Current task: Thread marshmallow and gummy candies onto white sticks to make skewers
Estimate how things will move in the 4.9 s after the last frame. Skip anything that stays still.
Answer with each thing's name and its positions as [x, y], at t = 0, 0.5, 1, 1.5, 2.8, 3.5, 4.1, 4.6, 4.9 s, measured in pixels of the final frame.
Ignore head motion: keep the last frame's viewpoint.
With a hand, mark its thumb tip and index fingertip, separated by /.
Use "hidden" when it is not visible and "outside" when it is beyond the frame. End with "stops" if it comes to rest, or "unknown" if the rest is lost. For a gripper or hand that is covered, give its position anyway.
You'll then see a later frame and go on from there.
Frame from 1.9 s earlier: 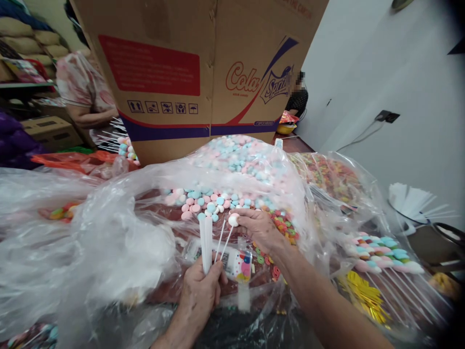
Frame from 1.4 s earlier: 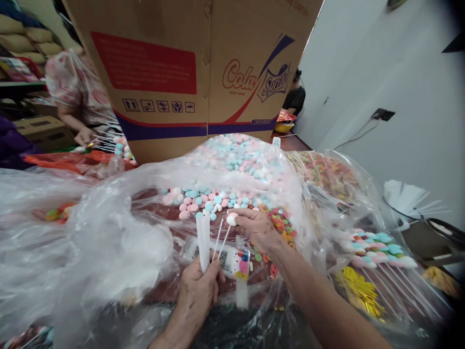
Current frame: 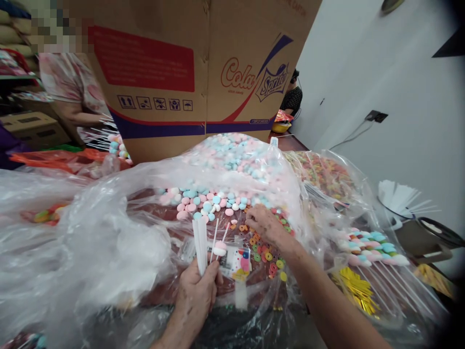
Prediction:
white skewer stick: [223, 239] [225, 240] [224, 240] [224, 240] [227, 245] [228, 246] [225, 250] [225, 244] [224, 244]
orange gummy ring: hidden hidden hidden hidden [233, 226] [235, 229] [230, 235] [225, 240] [225, 239]
right hand: [250, 219]/[251, 226] [252, 218]/[248, 222] [250, 226]/[244, 228] [249, 224]/[244, 230] [238, 234]/[229, 235] [237, 225]/[232, 226] [229, 248]/[219, 253] [240, 209]/[233, 210] [238, 210]/[234, 208]

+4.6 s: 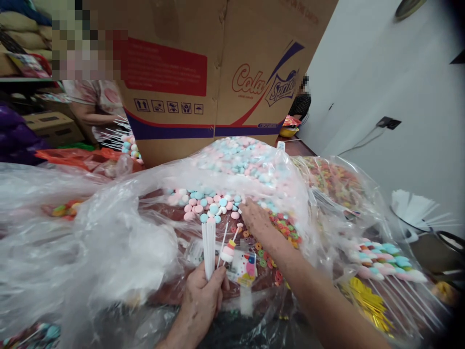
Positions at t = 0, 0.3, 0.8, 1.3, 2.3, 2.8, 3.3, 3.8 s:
right hand: [245, 213]/[239, 213] [243, 213]/[240, 211] [233, 211]/[227, 210] [234, 212]/[227, 210] [245, 221]/[238, 222] [243, 215]/[242, 215] [242, 222]/[232, 221] [239, 221]/[240, 215]

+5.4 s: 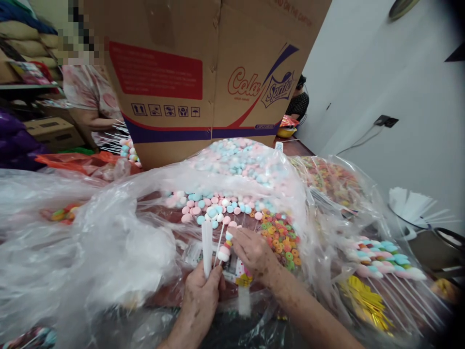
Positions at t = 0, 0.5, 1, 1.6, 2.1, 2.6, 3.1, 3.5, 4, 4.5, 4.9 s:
bundle of white sticks: [207, 248] [200, 248] [200, 248] [210, 249] [214, 249] [210, 250] [210, 250] [211, 250] [206, 250] [196, 251] [197, 250]
blue and white marshmallow: [230, 237] [222, 239] [223, 238] [231, 242] [235, 245] [234, 243] [233, 242] [233, 243] [226, 245] [221, 238] [221, 238]
yellow-orange gummy ring: hidden hidden hidden hidden [246, 226] [239, 229] [238, 232] [239, 232] [231, 231] [223, 229] [224, 229]
left hand: [224, 263]/[220, 273] [223, 256]/[218, 271] [224, 256]/[218, 272] [226, 264]/[222, 282] [230, 266]/[226, 280] [228, 264]/[223, 286] [228, 265]/[223, 284] [228, 265]/[224, 285] [226, 262]/[221, 282] [219, 261]/[216, 277] [221, 261]/[216, 277]
right hand: [235, 239]/[223, 229] [245, 226]/[236, 216] [254, 234]/[251, 241] [249, 228]/[252, 229] [245, 226]/[249, 226] [239, 223]/[240, 224] [242, 230]/[237, 229] [244, 227]/[240, 226] [239, 244]/[223, 240] [228, 221]/[223, 221] [237, 220]/[233, 224]

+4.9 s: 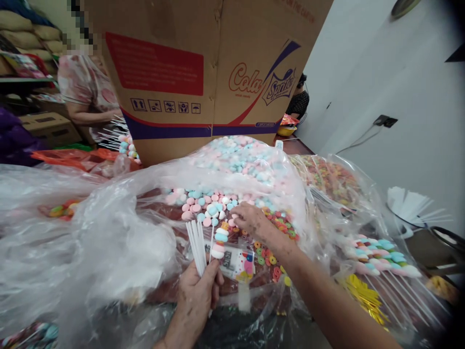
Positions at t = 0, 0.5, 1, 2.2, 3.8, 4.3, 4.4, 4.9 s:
white skewer stick: [219, 244] [220, 245] [224, 244] [226, 244] [232, 246] [398, 232] [384, 244] hidden
white skewer stick: [211, 243] [212, 244] [217, 241] [217, 240] hidden hidden hidden [226, 239]
pink and white marshmallow: [217, 252] [219, 251] [222, 252] [222, 253] [228, 256] hidden hidden hidden
blue and white marshmallow: [222, 236] [222, 235] [226, 237] [227, 237] [232, 240] hidden hidden hidden
pink marshmallow: hidden hidden [240, 213] [233, 222] [237, 228] [394, 220] [382, 236] hidden
right hand: [237, 218]/[233, 221] [232, 225]/[225, 227] [239, 213]/[234, 210] [235, 222]/[225, 216] [227, 245]/[230, 216] [395, 236]/[381, 213] [388, 247]/[373, 229] [382, 230]/[370, 222]

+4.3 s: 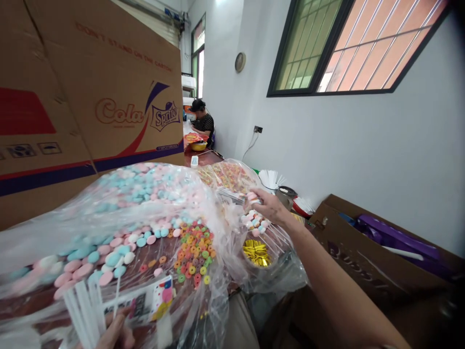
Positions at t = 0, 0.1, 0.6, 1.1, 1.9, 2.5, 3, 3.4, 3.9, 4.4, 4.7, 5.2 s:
bundle of white sticks: hidden hidden [90, 316] [72, 326] [81, 324] stops
white skewer stick: [256, 202] [258, 212] hidden hidden hidden hidden hidden hidden hidden hidden hidden hidden
white skewer stick: hidden hidden [125, 286] [110, 292] [118, 291] stops
pink marshmallow: [252, 196] [256, 207] hidden hidden hidden hidden hidden hidden hidden hidden hidden hidden
right hand: [254, 205]/[247, 194] [260, 213]/[252, 205] [247, 205]/[244, 202] [165, 250]/[163, 258] [153, 261]/[150, 269] [152, 250]/[154, 259] [157, 253]/[155, 258] [162, 250]/[164, 257] [168, 264]/[172, 267] [150, 254]/[150, 260] [167, 258]/[165, 264] [161, 261]/[161, 268]

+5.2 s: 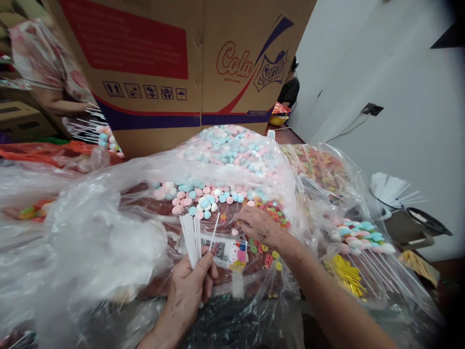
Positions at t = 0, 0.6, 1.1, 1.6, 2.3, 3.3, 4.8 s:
bundle of white sticks: [192, 240] [193, 240] [194, 241] [194, 240] [193, 240] [194, 240] [204, 238]
right hand: [238, 223]/[237, 228] [241, 219]/[239, 221] [245, 205]/[241, 206] [241, 205]/[235, 205] [246, 211]/[240, 213] [237, 213]/[232, 218] [229, 212]/[226, 208]

